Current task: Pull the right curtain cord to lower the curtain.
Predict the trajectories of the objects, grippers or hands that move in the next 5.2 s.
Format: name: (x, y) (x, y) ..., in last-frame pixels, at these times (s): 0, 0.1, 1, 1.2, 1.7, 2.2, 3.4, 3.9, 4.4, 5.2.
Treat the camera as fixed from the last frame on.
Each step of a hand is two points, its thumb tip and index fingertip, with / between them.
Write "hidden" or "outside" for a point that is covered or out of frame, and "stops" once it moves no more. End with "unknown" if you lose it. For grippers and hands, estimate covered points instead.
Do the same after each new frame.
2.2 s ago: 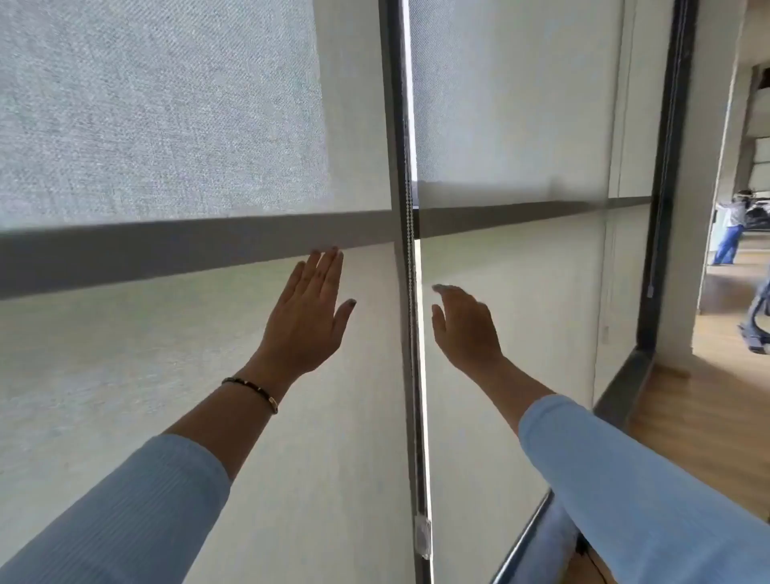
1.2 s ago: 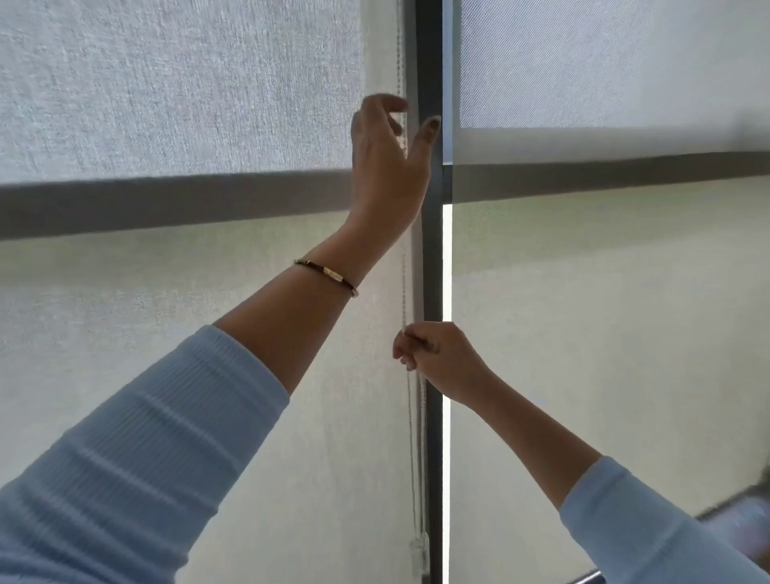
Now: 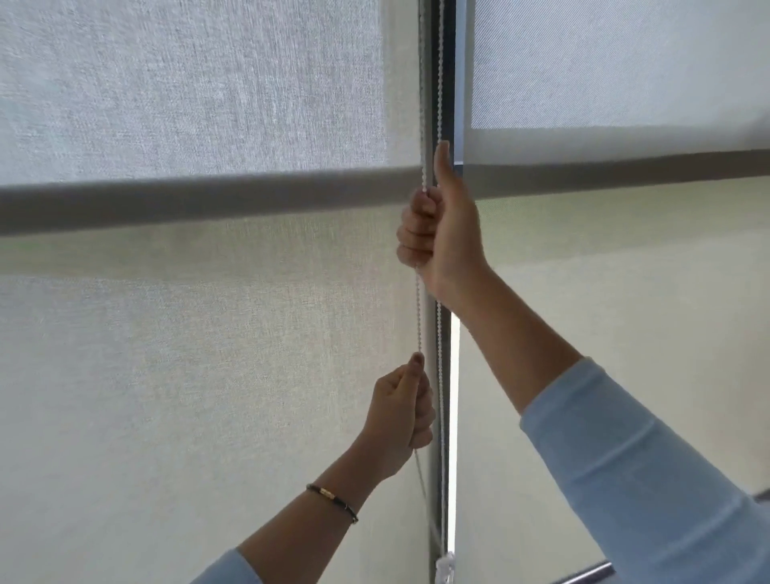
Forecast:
white beaded cord loop: (420, 301) (410, 297) (365, 268) (322, 271) (154, 294) (20, 361) outside outside outside outside
gray roller blind: (211, 283) (208, 275) (177, 255) (163, 262) (79, 289) (3, 306) outside outside outside outside
left hand: (422, 358)/(411, 396) (422, 344)/(414, 382) (350, 129)/(346, 185) (302, 208)/(290, 262) (141, 220)/(117, 282) (46, 349)/(94, 397) outside outside outside unknown
right hand: (430, 162)/(427, 217) (427, 161)/(431, 216) (368, 329)/(379, 382) (346, 367)/(339, 410) outside/(68, 48) (54, 283)/(0, 361) outside outside outside (37, 549)/(19, 481)

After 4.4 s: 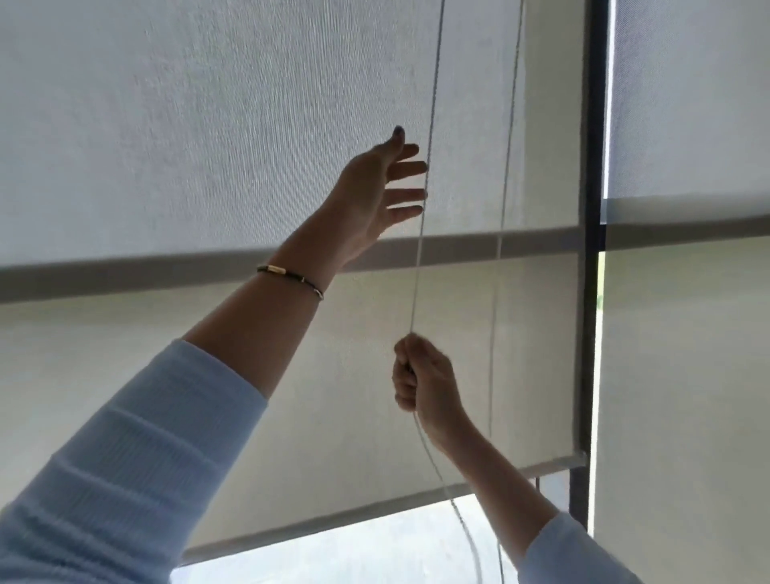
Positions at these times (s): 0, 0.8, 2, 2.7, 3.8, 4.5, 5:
white beaded cord loop: (415, 295) (417, 288) (435, 308) (447, 303) (420, 278) (402, 284) (383, 293)
gray roller blind: (247, 235) (208, 226) (264, 185) (263, 159) (291, 147) (277, 133) (288, 144)
left hand: (399, 137)/(418, 156) (382, 35)/(358, 91) (429, 389)/(407, 435) (395, 361)/(435, 408) (421, 127)/(405, 182) (390, 138)/(375, 188) (374, 148)/(361, 197)
right hand: (409, 337)/(406, 364) (396, 488)/(364, 442) (459, 113)/(425, 121) (442, 258)/(442, 273) (418, 294)/(417, 317) (494, 271)/(534, 267) (447, 277)/(446, 278)

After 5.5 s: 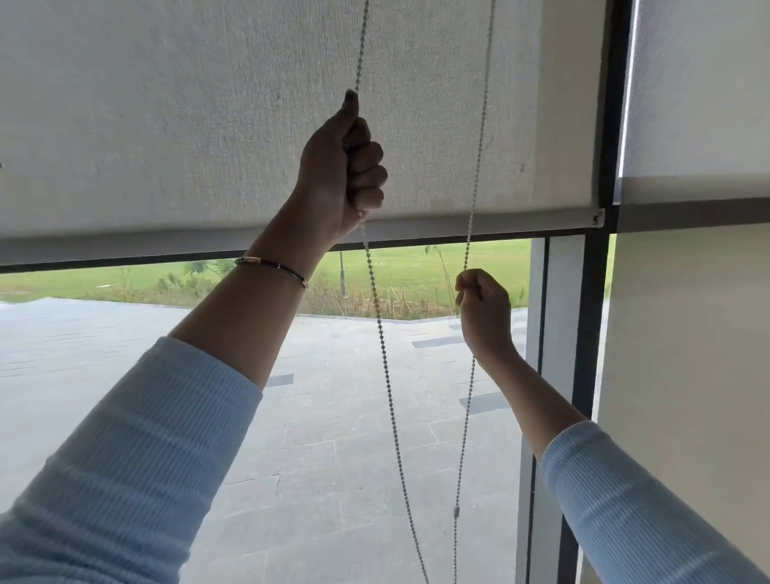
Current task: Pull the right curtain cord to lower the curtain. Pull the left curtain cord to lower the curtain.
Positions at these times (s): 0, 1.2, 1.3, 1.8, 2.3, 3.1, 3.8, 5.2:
white beaded cord loop: (373, 289) (421, 284) (425, 284) (413, 288) (410, 287) (435, 294) (421, 262) hidden
gray roller blind: (277, 120) (307, 124) (306, 124) (313, 126) (308, 128) (315, 141) (325, 116) (325, 116)
left hand: (354, 104)/(342, 154) (403, 94)/(388, 151) (405, 101)/(394, 155) (399, 114)/(390, 168) (404, 96)/(389, 147) (418, 79)/(403, 130) (431, 134)/(456, 159) unknown
right hand: (469, 292)/(454, 292) (477, 290)/(462, 289) (479, 290)/(463, 287) (478, 283)/(463, 284) (470, 291)/(457, 294) (469, 305)/(457, 307) (495, 269)/(491, 256) outside

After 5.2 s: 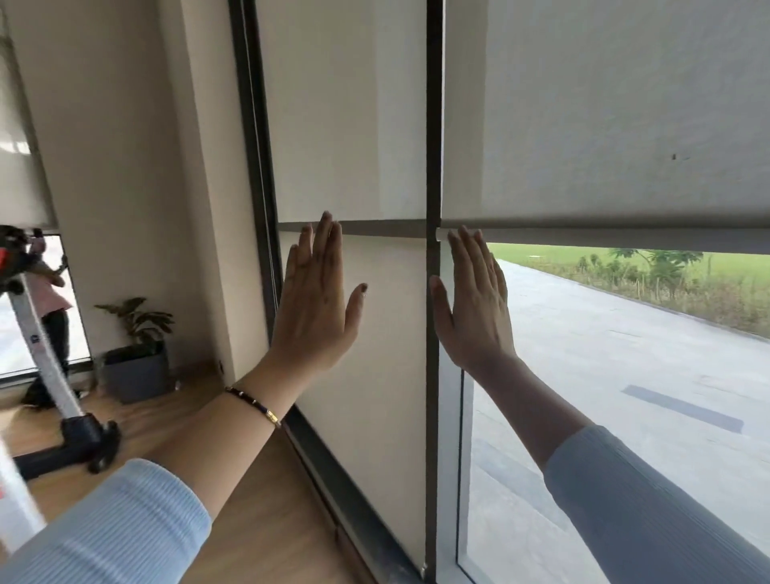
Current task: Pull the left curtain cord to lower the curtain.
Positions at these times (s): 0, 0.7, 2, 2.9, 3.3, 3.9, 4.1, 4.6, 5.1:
white beaded cord loop: hidden (272, 202) (272, 202) (272, 202) (270, 248) (264, 248) (253, 248) (226, 246) (225, 245)
gray roller blind: (359, 247) (359, 247) (359, 247) (359, 247) (359, 247) (359, 247) (268, 249) (237, 247) (225, 243)
left hand: (358, 283)/(330, 225) (268, 260)/(247, 230) (225, 254)/(214, 238) (237, 247)/(240, 245) (253, 243)/(257, 245) (255, 243)/(257, 244) (242, 235)/(244, 238) (228, 224)/(229, 228) (218, 231)/(215, 240)
right hand: (439, 276)/(458, 235) (310, 253)/(317, 230) (248, 253)/(252, 243) (261, 256)/(263, 251) (268, 257)/(270, 257) (262, 261)/(259, 264) (252, 267)/(246, 267) (228, 268)/(219, 268) (243, 262)/(243, 260)

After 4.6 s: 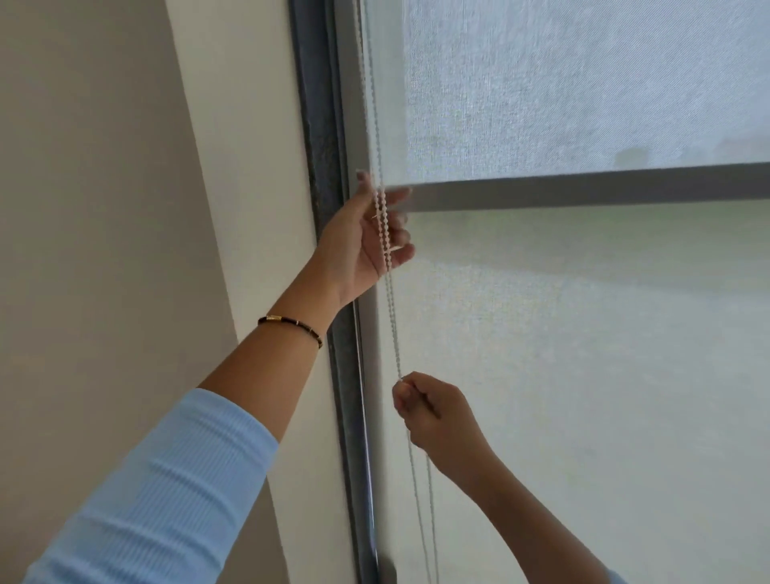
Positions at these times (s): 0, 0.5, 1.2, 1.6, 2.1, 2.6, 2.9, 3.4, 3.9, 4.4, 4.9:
white beaded cord loop: (390, 295) (382, 292) (433, 315) (434, 324) (366, 309) (416, 299) (467, 303) (384, 278) (398, 287) (432, 297) (433, 280)
gray roller blind: (565, 289) (626, 284) (643, 314) (641, 314) (646, 305) (638, 275) (620, 255) (598, 190) (637, 133) (681, 88) (725, 58)
left hand: (365, 180)/(397, 203) (367, 221)/(373, 275) (461, 471)/(446, 528) (358, 303)/(434, 335) (323, 38)/(333, 109) (427, 381)/(419, 440) (488, 482)/(472, 548) (347, 32)/(404, 95) (412, 339)/(398, 386) (451, 438)/(431, 494) (494, 518)/(480, 581)
right hand: (405, 393)/(404, 415) (512, 346)/(505, 337) (467, 175)/(418, 215) (456, 187)/(467, 264) (383, 438)/(410, 489) (451, 163)/(401, 204) (463, 65)/(475, 139) (390, 463)/(405, 524) (466, 291)/(424, 309) (422, 185)/(413, 209) (437, 287)/(426, 307)

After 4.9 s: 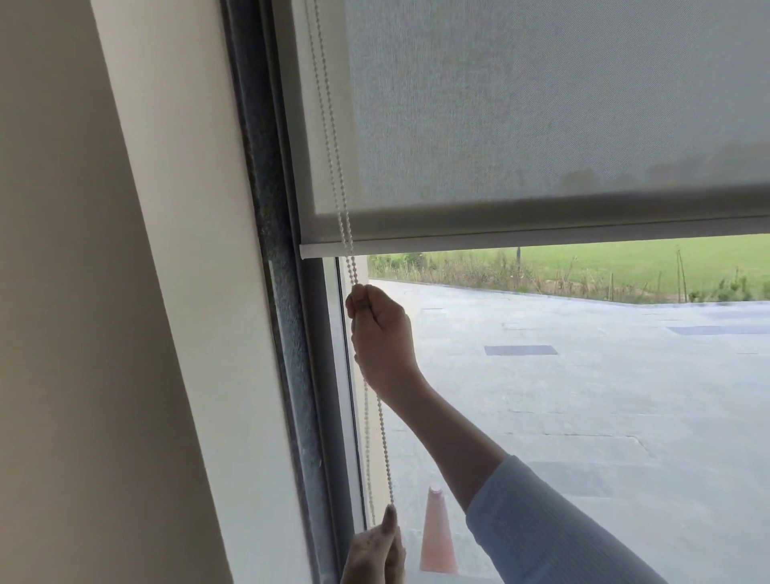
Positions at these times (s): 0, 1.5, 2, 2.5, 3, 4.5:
white beaded cord loop: (357, 295) (488, 241) (534, 232) (514, 233) (417, 237) (284, 272)
gray roller blind: (529, 124) (643, 25) (630, 18) (626, 17) (689, 7) (689, 7)
left hand: (417, 505)/(412, 570) (449, 17)/(443, 87) (485, 3)/(483, 81) (472, 21)/(471, 97) (389, 43)/(379, 112) (237, 72)/(238, 143)
right hand: (360, 301)/(347, 318) (499, 312)/(494, 315) (544, 307)/(545, 314) (520, 321)/(512, 334) (452, 311)/(443, 305) (284, 376)/(260, 375)

